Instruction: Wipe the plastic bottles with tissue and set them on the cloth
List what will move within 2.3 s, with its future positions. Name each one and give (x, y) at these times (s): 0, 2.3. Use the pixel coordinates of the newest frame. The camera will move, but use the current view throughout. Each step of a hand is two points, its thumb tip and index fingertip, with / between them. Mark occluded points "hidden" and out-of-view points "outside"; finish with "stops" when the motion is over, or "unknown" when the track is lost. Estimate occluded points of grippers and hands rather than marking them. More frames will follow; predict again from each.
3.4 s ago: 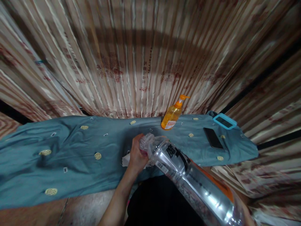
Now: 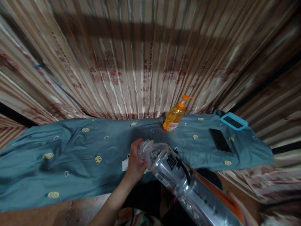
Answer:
right hand: (234, 199)/(231, 177) (229, 225)/(239, 178)

